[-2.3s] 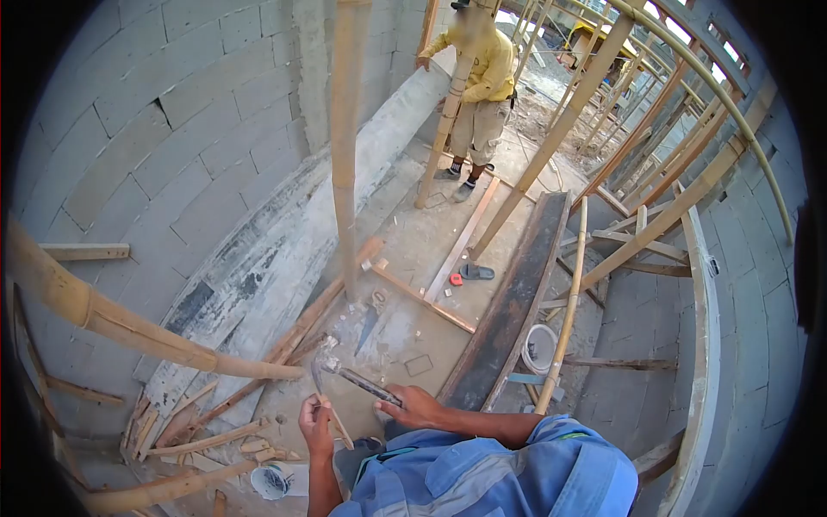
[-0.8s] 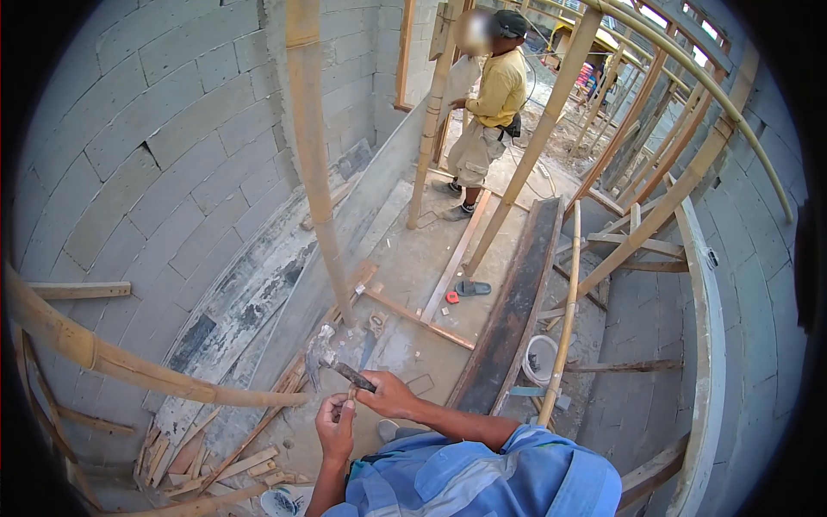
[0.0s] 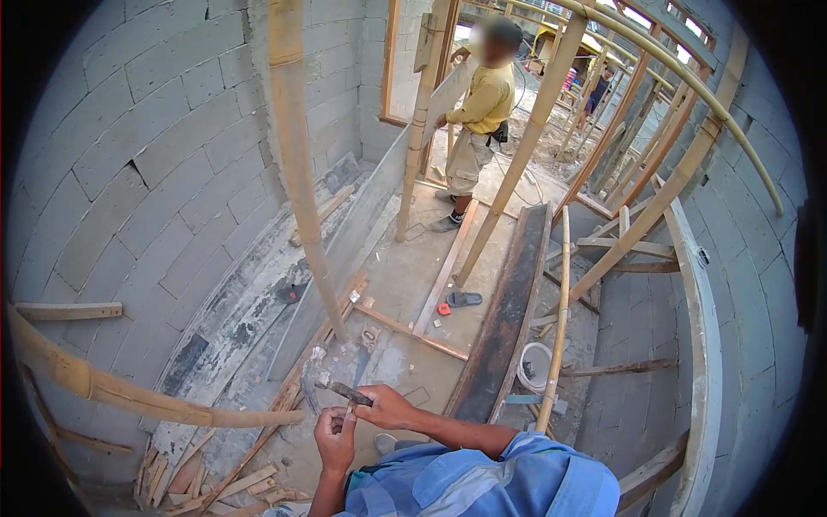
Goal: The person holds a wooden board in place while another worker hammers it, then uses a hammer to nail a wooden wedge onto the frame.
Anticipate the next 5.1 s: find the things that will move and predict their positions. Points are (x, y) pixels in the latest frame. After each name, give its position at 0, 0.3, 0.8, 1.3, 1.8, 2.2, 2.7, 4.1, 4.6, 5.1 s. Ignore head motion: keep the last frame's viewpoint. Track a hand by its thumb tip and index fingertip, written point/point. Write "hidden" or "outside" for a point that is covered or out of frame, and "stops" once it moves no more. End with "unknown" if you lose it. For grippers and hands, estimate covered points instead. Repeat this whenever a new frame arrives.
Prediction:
claw hammer: (344, 392) (342, 394) (345, 387) (340, 394) (336, 388) (347, 383) (339, 406) (299, 426) (375, 398) (456, 294)
short wooden stick: (348, 412) (345, 414) (346, 409) (339, 421) (336, 421) (336, 416) (327, 437) (291, 452) (348, 422) (391, 328)
left hand: (351, 416)/(347, 414) (348, 415)/(343, 415) (350, 414)/(344, 413) (345, 420)/(338, 419) (340, 421)/(339, 421) (341, 424)/(342, 421) (327, 444)/(326, 440) (290, 464)/(295, 460) (344, 428)/(344, 419) (383, 281)/(365, 274)
right hand: (356, 410)/(358, 408) (353, 409)/(355, 406) (354, 407)/(354, 406) (347, 411)/(348, 411) (342, 407)/(344, 409) (343, 400)/(347, 403) (331, 418)/(332, 418) (298, 442)/(301, 444) (363, 406)/(367, 415) (447, 302)/(453, 313)

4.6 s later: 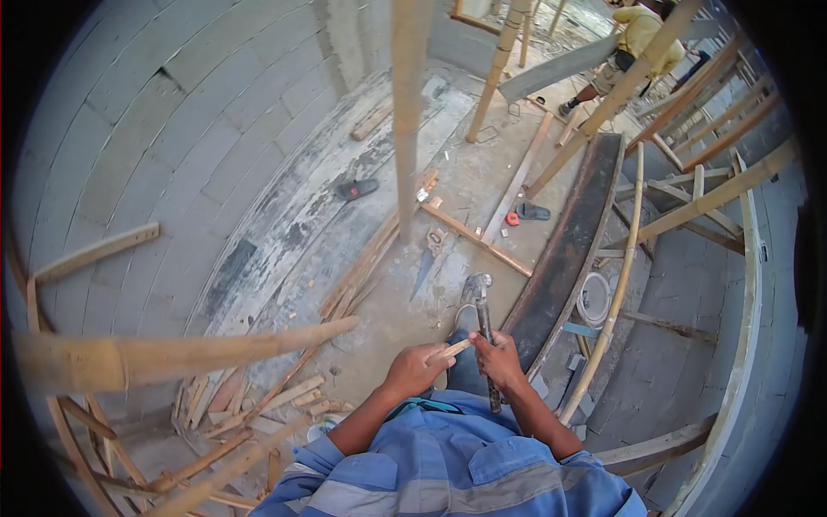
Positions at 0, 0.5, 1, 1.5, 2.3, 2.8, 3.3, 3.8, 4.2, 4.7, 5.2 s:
claw hammer: (485, 323) (569, 214) (563, 180) (543, 103) (558, 112) (556, 114) (550, 110) (552, 111) (557, 110) (609, 70) (620, 67)
short wooden stick: (451, 350) (463, 233) (464, 206) (464, 206) hidden hidden hidden hidden hidden hidden hidden
long thin wooden strip: hidden (497, 87) (497, 87) (497, 87) (497, 87) (497, 87) (504, 91) (503, 91) (538, 69) (597, 44) (617, 53)
left hand: (449, 358)/(445, 346) (493, 186)/(469, 176) (512, 163)/(497, 165) (514, 86)/(506, 88) (531, 91)/(521, 94) (519, 94)/(514, 96) (511, 91)/(511, 90) (513, 92)/(513, 92) (542, 66)/(541, 66) (599, 40)/(599, 44) (618, 50)/(619, 55)
right hand: (470, 331)/(472, 342) (561, 221)/(565, 234) (558, 181)/(562, 192) (538, 97)/(537, 108) (556, 112)/(555, 111) (557, 112)/(557, 117) (552, 109)/(553, 111) (553, 109)/(555, 113) (556, 110)/(556, 111) (603, 67)/(604, 72) (609, 57)/(609, 65)

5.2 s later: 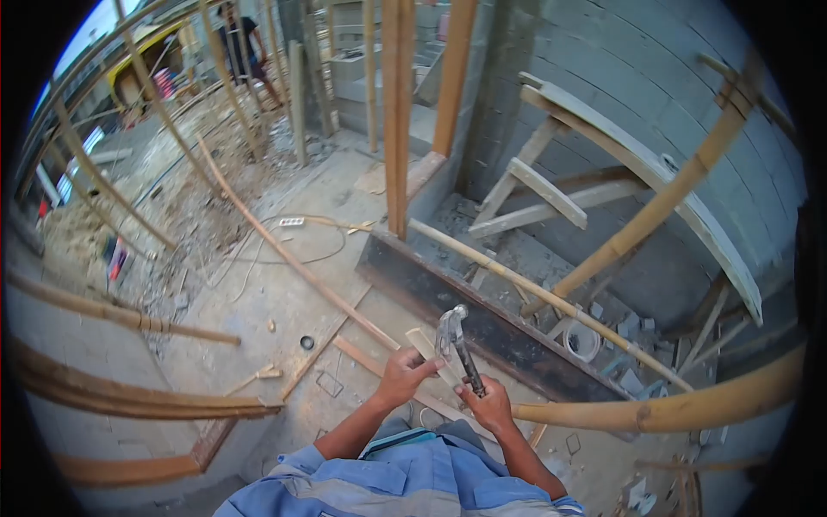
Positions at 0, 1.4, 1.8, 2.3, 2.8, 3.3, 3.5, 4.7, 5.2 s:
claw hammer: (467, 359) (599, 406) (622, 474) (626, 499) (677, 509) outside (674, 513) outside hidden
long thin wooden strip: (435, 361) (538, 399) (554, 444) (581, 476) (650, 491) (673, 482) (684, 483) outside hidden
left hand: (438, 362)/(443, 355) (487, 405)/(492, 411) (525, 433)/(520, 446) (573, 467)/(559, 474) (647, 483)/(632, 487) (678, 472)/(669, 473) (693, 467)/(687, 467) unknown
right hand: (457, 390)/(465, 387) (568, 408)/(568, 409) (594, 479)/(593, 462) (612, 494)/(618, 484) (673, 505)/(668, 503) outside (675, 507)/(668, 509) outside unknown

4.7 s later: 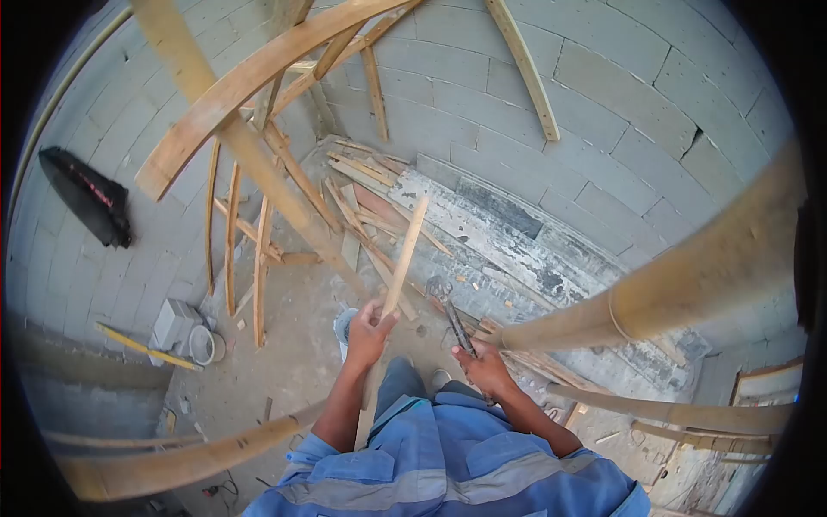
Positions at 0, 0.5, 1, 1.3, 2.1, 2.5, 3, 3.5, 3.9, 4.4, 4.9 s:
claw hammer: (459, 330) (460, 222) (502, 152) (528, 152) (490, 109) (491, 98) (497, 102) (491, 95) (507, 44) outside outside
long thin wooden strip: (392, 300) (384, 174) (371, 136) (403, 135) outside outside outside outside outside outside outside
left hand: (397, 314)/(390, 300) (382, 186)/(380, 177) (368, 149)/(365, 141) (404, 138)/(400, 133) outside outside outside outside outside stops
right hand: (455, 349)/(462, 359) (446, 233)/(444, 247) (491, 155)/(488, 170) (519, 152)/(517, 167) (487, 111)/(489, 124) (491, 104)/(494, 118) (493, 107)/(498, 120) (489, 100)/(492, 112) (508, 51)/(502, 64) outside outside

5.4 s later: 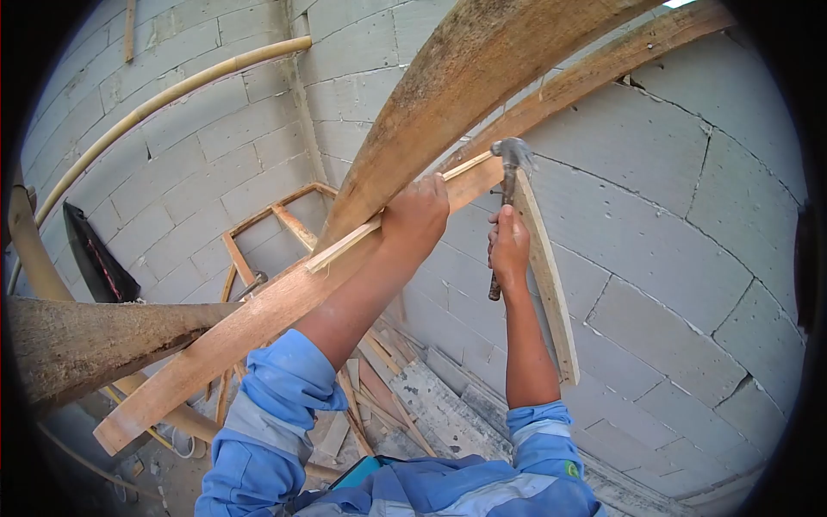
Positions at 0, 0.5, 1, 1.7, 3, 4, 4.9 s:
claw hammer: (507, 203) (493, 286) (321, 386) (298, 359) (423, 498) (386, 484) (429, 495)
left hand: (429, 200)/(434, 175) (409, 336)/(412, 321) (304, 241)/(330, 253) (298, 244)/(335, 254) (275, 492)/(274, 487) (276, 458)/(282, 444) (295, 461)/(308, 443)
right hand: (506, 204)/(490, 225) (490, 311)/(488, 314) (337, 409)/(352, 384) (304, 387)/(324, 369) outside/(436, 499) (373, 501)/(396, 492) (421, 500)/(430, 504)

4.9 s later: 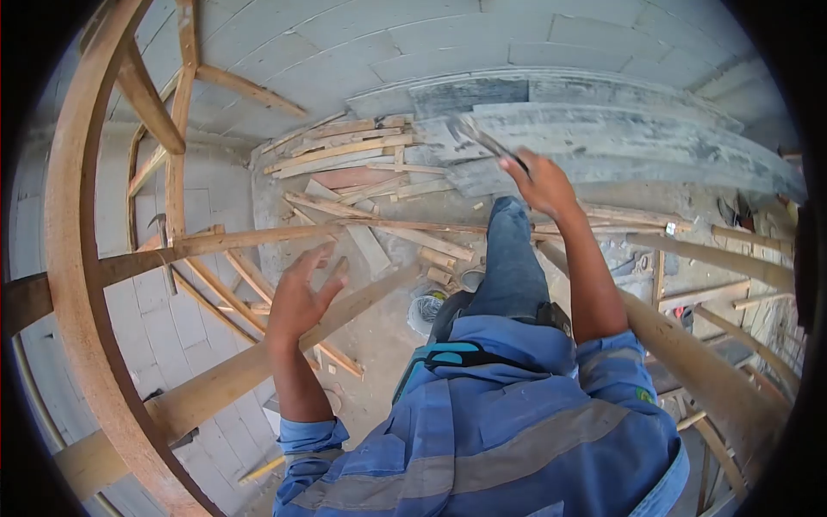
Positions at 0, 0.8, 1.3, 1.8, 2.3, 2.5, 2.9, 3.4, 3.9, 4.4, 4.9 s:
claw hammer: (501, 153) (502, 158) (507, 166) (491, 176) (506, 157) (502, 155) (501, 155) (471, 137) (456, 98) (439, 1) outside
small wooden wedge: hidden hidden hidden hidden (471, 153) (473, 172) (471, 177) (456, 113) (446, 81) outside outside
left hand: (342, 283)/(327, 247) (334, 277)/(316, 239) (417, 207)/(408, 197) (441, 244)/(432, 237) (464, 213)/(461, 210) (477, 208)/(472, 210) (472, 207)/(471, 210) (450, 149)/(451, 147) (423, 110)/(436, 115) (399, 20)/(416, 25) outside
right hand: (502, 162)/(514, 165) (510, 168)/(522, 176) (508, 168)/(514, 183) (491, 178)/(500, 188) (504, 155)/(503, 168) (503, 153)/(500, 164) (500, 155)/(499, 165) (463, 148)/(468, 150) (452, 116)/(457, 113) (435, 20)/(440, 16) outside

